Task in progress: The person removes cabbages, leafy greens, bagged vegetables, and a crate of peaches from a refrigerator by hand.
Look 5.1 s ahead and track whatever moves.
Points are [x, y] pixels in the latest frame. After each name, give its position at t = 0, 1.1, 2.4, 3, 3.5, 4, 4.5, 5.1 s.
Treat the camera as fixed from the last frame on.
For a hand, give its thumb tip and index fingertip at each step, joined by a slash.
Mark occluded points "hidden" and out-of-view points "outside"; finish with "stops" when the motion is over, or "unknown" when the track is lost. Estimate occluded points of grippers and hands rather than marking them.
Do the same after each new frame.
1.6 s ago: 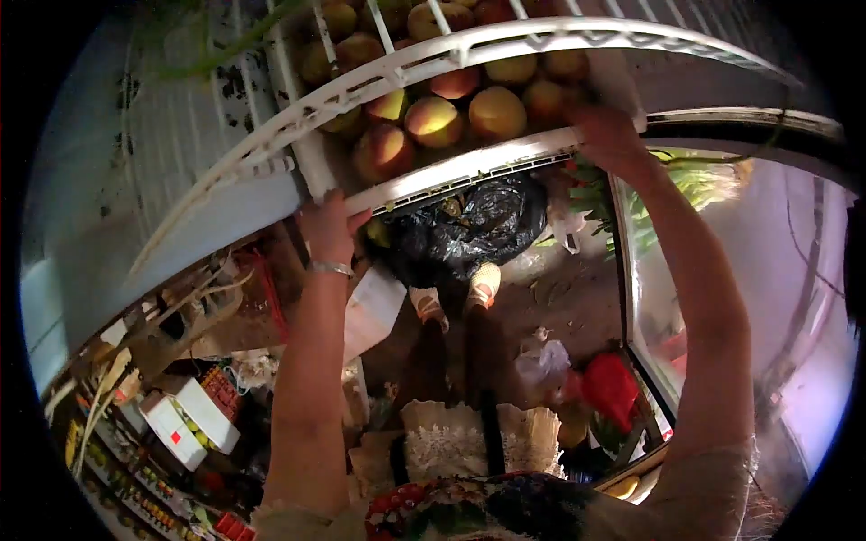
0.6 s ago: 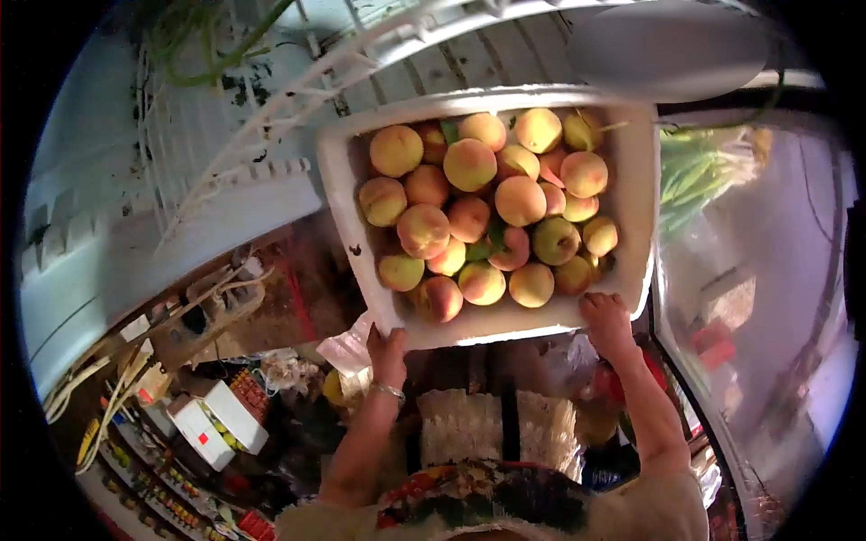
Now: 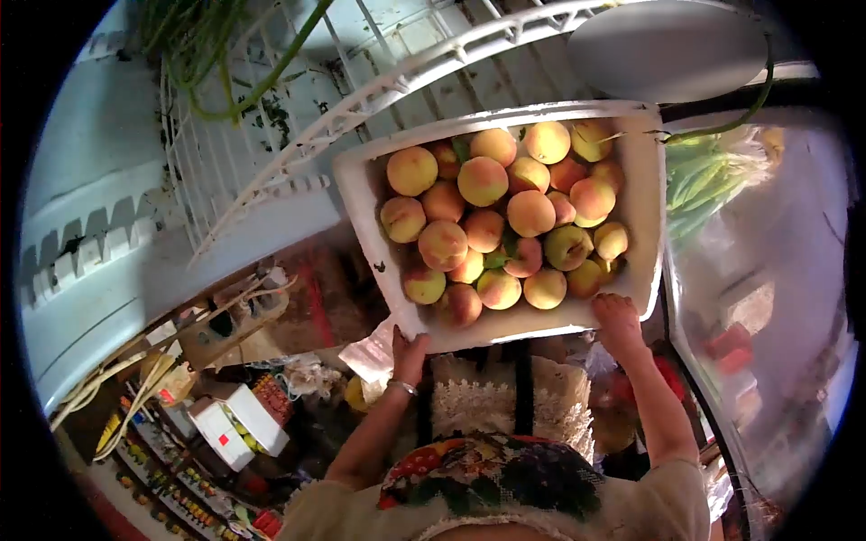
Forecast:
white foam crate of peaches: [503, 223] [518, 220] [603, 271] [592, 262] [603, 291] stops
glass refrigerator door: [758, 284] [758, 284] [758, 284] [751, 271] [745, 262] hidden hidden hidden
left hand: [425, 336]/[413, 319] [405, 291]/[393, 264] [549, 246]/[558, 230] [556, 230]/[560, 216] [522, 303]/[540, 290] [487, 391]/[507, 370] [504, 507]/[536, 480] [214, 490]/[149, 410]
right hand: [601, 325]/[596, 304] [632, 249]/[649, 232] [629, 333]/[633, 327] [596, 336]/[604, 332] [738, 320]/[754, 323] [704, 353]/[723, 338] [565, 371]/[559, 352] [550, 383]/[556, 361]

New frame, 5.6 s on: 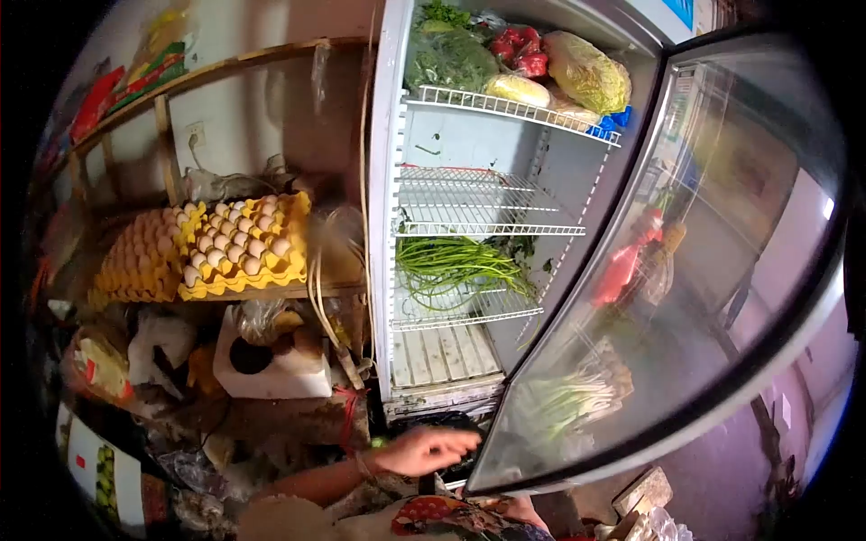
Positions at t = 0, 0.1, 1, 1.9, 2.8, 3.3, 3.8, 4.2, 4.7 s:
large napa cabbage: [587, 73] [587, 73] [587, 73] [583, 84] [552, 275] [543, 381] [565, 474] [537, 527] [523, 524]
outer cabbage leaf: hidden hidden hidden hidden hidden hidden [610, 482] [664, 482] [633, 505]
left hand: [453, 455]/[470, 436] [449, 397]/[464, 372] [494, 94]/[489, 70] [493, 91]/[486, 68] [501, 296]/[520, 267] [512, 387]/[518, 380] [525, 460]/[527, 461] [526, 502]/[535, 499] [505, 509]/[529, 507]
right hand: [492, 505]/[498, 479] [523, 502]/[531, 480] [613, 221]/[653, 175] [596, 87]/[619, 76] [564, 336]/[592, 313] [562, 418]/[575, 409] [609, 503]/[607, 490] [706, 478]/[705, 477] [614, 511]/[613, 501]

